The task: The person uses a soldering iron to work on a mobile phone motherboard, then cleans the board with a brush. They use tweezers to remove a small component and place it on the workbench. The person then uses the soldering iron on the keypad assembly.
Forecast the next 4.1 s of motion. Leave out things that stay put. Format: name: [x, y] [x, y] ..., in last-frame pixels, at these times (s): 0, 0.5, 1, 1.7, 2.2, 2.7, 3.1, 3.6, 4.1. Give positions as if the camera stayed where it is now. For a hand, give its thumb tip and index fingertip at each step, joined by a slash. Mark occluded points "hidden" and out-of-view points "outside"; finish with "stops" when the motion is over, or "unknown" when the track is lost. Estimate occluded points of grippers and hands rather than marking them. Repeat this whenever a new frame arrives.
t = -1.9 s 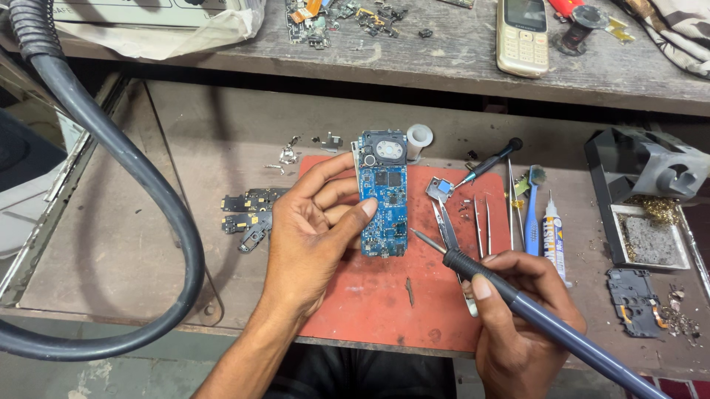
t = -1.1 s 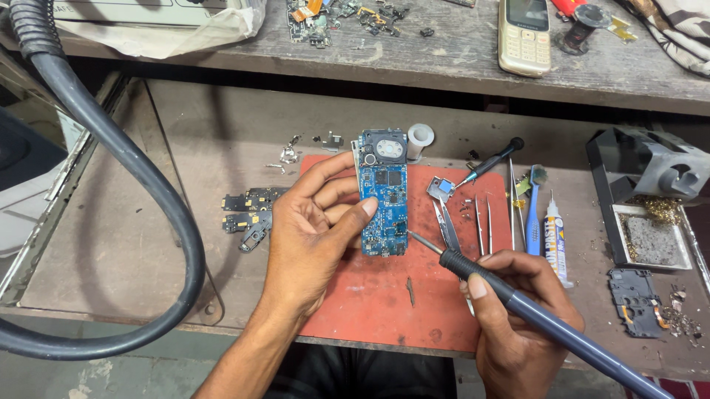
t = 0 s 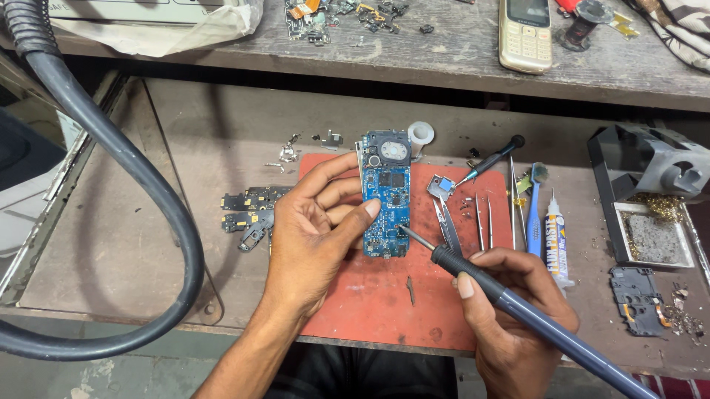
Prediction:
soldering iron with dark blue handle: [525, 310] [524, 312] [525, 313] [526, 312] [610, 280] [637, 286] [622, 280] stops
right hand: [464, 279]/[481, 258] [465, 279]/[483, 261] [470, 282]/[486, 262] [476, 277]/[490, 264] [639, 271]/[574, 226] [653, 275]/[605, 227] [650, 267]/[583, 234] [527, 285]/[544, 282] [525, 272]/[545, 289]

